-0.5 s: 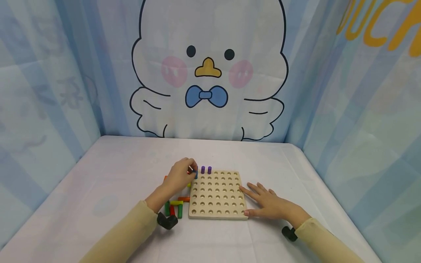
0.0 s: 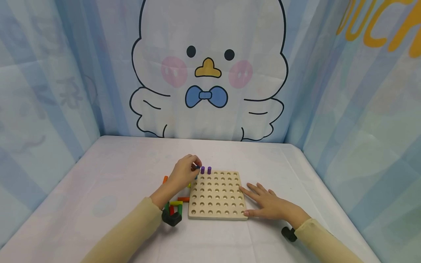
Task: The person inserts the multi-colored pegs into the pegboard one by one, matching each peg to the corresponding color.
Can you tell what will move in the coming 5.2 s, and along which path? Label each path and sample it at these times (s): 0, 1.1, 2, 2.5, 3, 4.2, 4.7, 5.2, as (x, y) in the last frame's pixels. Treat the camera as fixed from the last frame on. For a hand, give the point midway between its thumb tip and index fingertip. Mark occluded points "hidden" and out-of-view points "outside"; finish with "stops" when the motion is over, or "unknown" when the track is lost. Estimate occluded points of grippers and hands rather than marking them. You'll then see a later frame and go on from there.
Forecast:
blue peg: (197, 168) (203, 173) stops
left hand: (202, 168) (205, 169) (205, 171) (205, 170) (204, 169) (193, 173) (183, 188) (180, 189)

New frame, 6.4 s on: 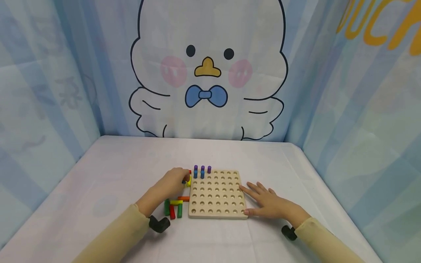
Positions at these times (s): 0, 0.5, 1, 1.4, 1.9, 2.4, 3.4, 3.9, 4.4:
blue peg: (185, 180) (189, 176) (193, 171) (198, 169) (207, 175) stops
left hand: (189, 184) (194, 179) (201, 173) (206, 171) (210, 171) (212, 171) (212, 170) (203, 172) (192, 180)

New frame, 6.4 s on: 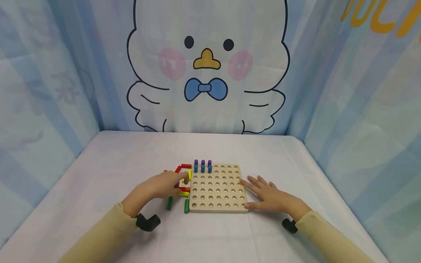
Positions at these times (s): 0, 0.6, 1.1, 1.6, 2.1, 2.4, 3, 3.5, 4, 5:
red peg: (182, 188) (186, 178) (190, 174) (193, 174) stops
left hand: (187, 191) (191, 181) (194, 173) (197, 171) (198, 173) (198, 172) (197, 172) (192, 168) (184, 166) (181, 169)

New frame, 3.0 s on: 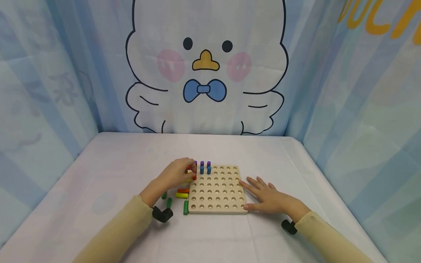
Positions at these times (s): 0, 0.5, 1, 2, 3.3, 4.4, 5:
red peg: hidden hidden hidden (176, 169) (185, 162) (199, 173) (201, 177)
left hand: (197, 174) (191, 169) (183, 167) (180, 170) (189, 162) (202, 167) (204, 172)

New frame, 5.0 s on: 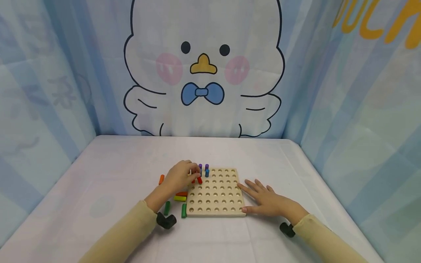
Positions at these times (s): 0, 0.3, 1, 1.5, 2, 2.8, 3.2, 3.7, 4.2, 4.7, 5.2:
red peg: (184, 171) (184, 171) (184, 171) (184, 171) (184, 171) (184, 172) (183, 168) (185, 166) (191, 165) (198, 166) (203, 172)
left hand: (202, 174) (202, 175) (202, 171) (194, 165) (188, 168) (183, 172) (186, 168) (189, 166) (194, 165) (201, 167) (205, 168)

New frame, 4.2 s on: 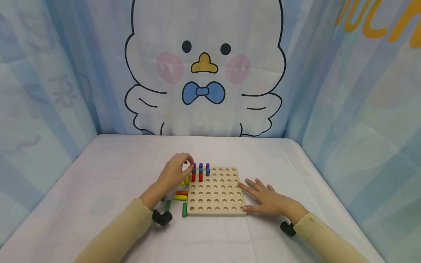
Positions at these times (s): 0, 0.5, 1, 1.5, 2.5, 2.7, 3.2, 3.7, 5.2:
red peg: (192, 164) (198, 166) (203, 171) (207, 178) stops
green peg: (168, 206) (168, 206) (168, 206) (168, 206) (168, 206) (168, 206) (168, 206) (168, 206) (177, 199)
left hand: (195, 165) (202, 166) (206, 167) (209, 173) (208, 175) (205, 175) (196, 180) (180, 199) (182, 202)

